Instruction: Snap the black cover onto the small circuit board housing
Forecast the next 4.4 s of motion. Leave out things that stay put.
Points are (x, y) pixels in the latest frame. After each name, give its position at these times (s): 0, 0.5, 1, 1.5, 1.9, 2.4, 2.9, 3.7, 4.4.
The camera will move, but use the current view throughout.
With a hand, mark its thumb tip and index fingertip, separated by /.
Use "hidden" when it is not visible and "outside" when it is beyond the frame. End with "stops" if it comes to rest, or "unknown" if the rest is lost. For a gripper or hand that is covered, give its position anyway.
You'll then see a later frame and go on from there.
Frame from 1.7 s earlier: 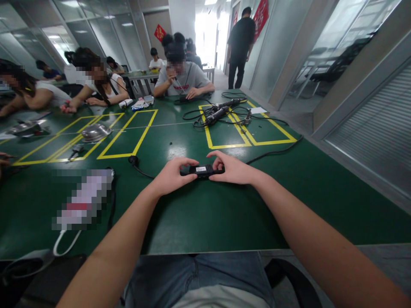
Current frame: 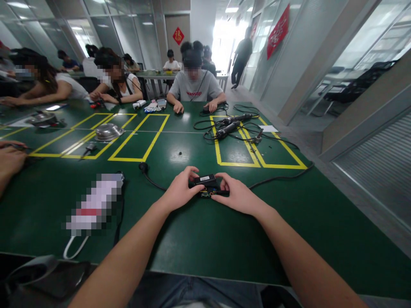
black cover with white label: (204, 181) (199, 177) (201, 176) (201, 176) (199, 176) (201, 175) (209, 189) (209, 183) (203, 178)
left hand: (200, 186)/(199, 173) (195, 182)/(194, 181) (200, 189)/(199, 190) (196, 189)/(198, 191) (199, 186)/(199, 189) (196, 179)/(198, 168) (204, 195)/(209, 184) (206, 185)/(207, 176) (199, 190)/(197, 191)
right hand: (212, 197)/(212, 180) (219, 193)/(221, 192) (217, 191)/(219, 190) (220, 189)/(220, 191) (220, 189)/(220, 191) (220, 190)/(218, 184) (213, 195)/(211, 186) (213, 193)/(211, 174) (218, 191)/(220, 191)

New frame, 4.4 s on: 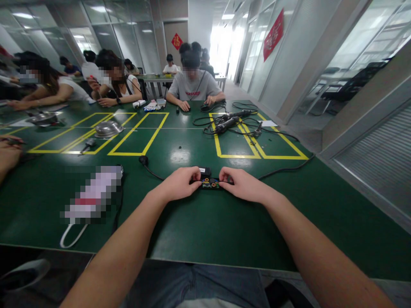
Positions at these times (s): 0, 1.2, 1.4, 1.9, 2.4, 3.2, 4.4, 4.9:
black cover with white label: (204, 171) (204, 171) (204, 171) (204, 171) (204, 171) (204, 171) (209, 180) (210, 181)
left hand: (199, 184)/(197, 184) (197, 179)/(197, 181) (198, 180)/(198, 183) (200, 181)/(201, 184) (200, 182)/(200, 183) (201, 182)/(199, 185) (206, 183)/(210, 177) (207, 185)/(210, 178)
right hand: (219, 184)/(220, 183) (221, 181)/(220, 183) (221, 181)/(220, 183) (222, 181)/(223, 184) (222, 182)/(222, 184) (221, 182)/(222, 184) (221, 188)/(213, 173) (215, 190)/(210, 181)

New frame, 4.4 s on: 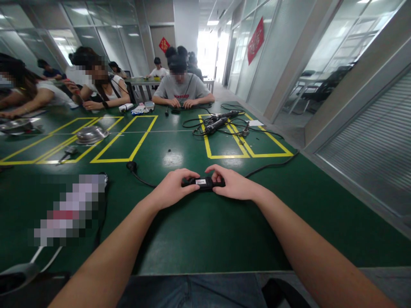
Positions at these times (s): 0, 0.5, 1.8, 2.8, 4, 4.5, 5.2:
black cover with white label: (200, 183) (201, 184) (203, 184) (193, 173) stops
left hand: (198, 186)/(201, 180) (199, 188)/(202, 181) (200, 191)/(203, 182) (192, 187)/(189, 190) (188, 186)/(186, 189) (187, 184)/(186, 190) (192, 179)/(195, 174)
right hand: (213, 190)/(205, 176) (207, 193)/(202, 184) (207, 193)/(200, 182) (210, 190)/(213, 186) (213, 184)/(210, 186) (213, 187)/(210, 189) (216, 183)/(214, 183)

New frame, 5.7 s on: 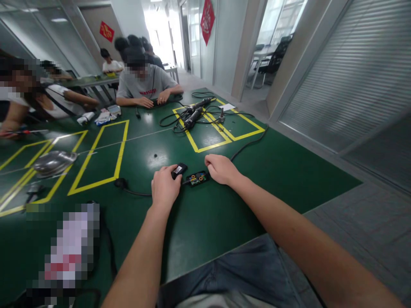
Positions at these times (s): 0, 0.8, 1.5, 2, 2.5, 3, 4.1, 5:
black cover with white label: (179, 170) (195, 172) (186, 168) (187, 169) (187, 169) (187, 169) (200, 174) (199, 172)
left hand: (179, 175)/(178, 166) (195, 179)/(197, 169) (183, 172)/(182, 170) (188, 177)/(181, 184) (184, 171)/(179, 182) (183, 174)/(179, 181) (197, 178)/(199, 170) (195, 175)/(198, 170)
right hand: (210, 166)/(206, 169) (204, 160)/(203, 163) (201, 166)/(207, 172) (201, 169)/(213, 172) (208, 161)/(215, 168) (206, 164)/(214, 169) (212, 161)/(209, 164) (208, 162)/(207, 166)

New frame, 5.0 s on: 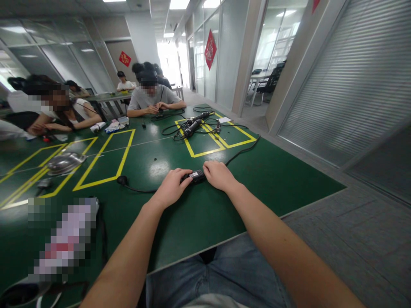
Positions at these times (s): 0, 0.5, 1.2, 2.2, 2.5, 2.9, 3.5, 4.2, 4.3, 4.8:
black cover with white label: (195, 175) (194, 176) (194, 175) (193, 177) (193, 178) (193, 179) (186, 178) stops
corded circuit board housing: (196, 181) (196, 180) (196, 180) (195, 182) (194, 182) (194, 183) (184, 182) (185, 181) stops
left hand: (190, 178)/(193, 174) (190, 180)/(194, 174) (189, 177)/(192, 173) (188, 182)/(191, 176) (188, 182)/(191, 177) (190, 185)/(192, 179) (188, 182)/(189, 170) (188, 179)/(191, 172) (188, 179)/(191, 172) (191, 176)/(189, 161)
right hand: (203, 167)/(203, 171) (202, 166)/(203, 172) (201, 166)/(203, 173) (200, 168)/(204, 174) (196, 171)/(205, 175) (198, 171)/(204, 176) (190, 171)/(192, 171) stops

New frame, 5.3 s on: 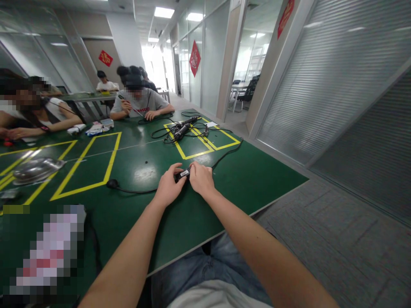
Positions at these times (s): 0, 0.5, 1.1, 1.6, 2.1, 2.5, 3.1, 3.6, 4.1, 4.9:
black cover with white label: (184, 173) (170, 173) (172, 171) (172, 171) (172, 171) (172, 171) (172, 171) (170, 172) (186, 176) (188, 176)
left hand: (184, 177)/(182, 165) (170, 173)/(169, 172) (158, 115)/(161, 113) (176, 170)/(172, 178) (178, 176)/(172, 184) (178, 175)/(173, 180) (175, 175)/(173, 183) (169, 174)/(167, 165) (185, 182)/(188, 173) (186, 180)/(189, 173)
right hand: (193, 167)/(188, 170) (198, 164)/(194, 171) (199, 160)/(197, 170) (193, 166)/(194, 173) (192, 168)/(199, 174) (190, 165)/(198, 170) (191, 166)/(199, 175) (193, 166)/(199, 173) (195, 165)/(198, 173) (192, 165)/(197, 174)

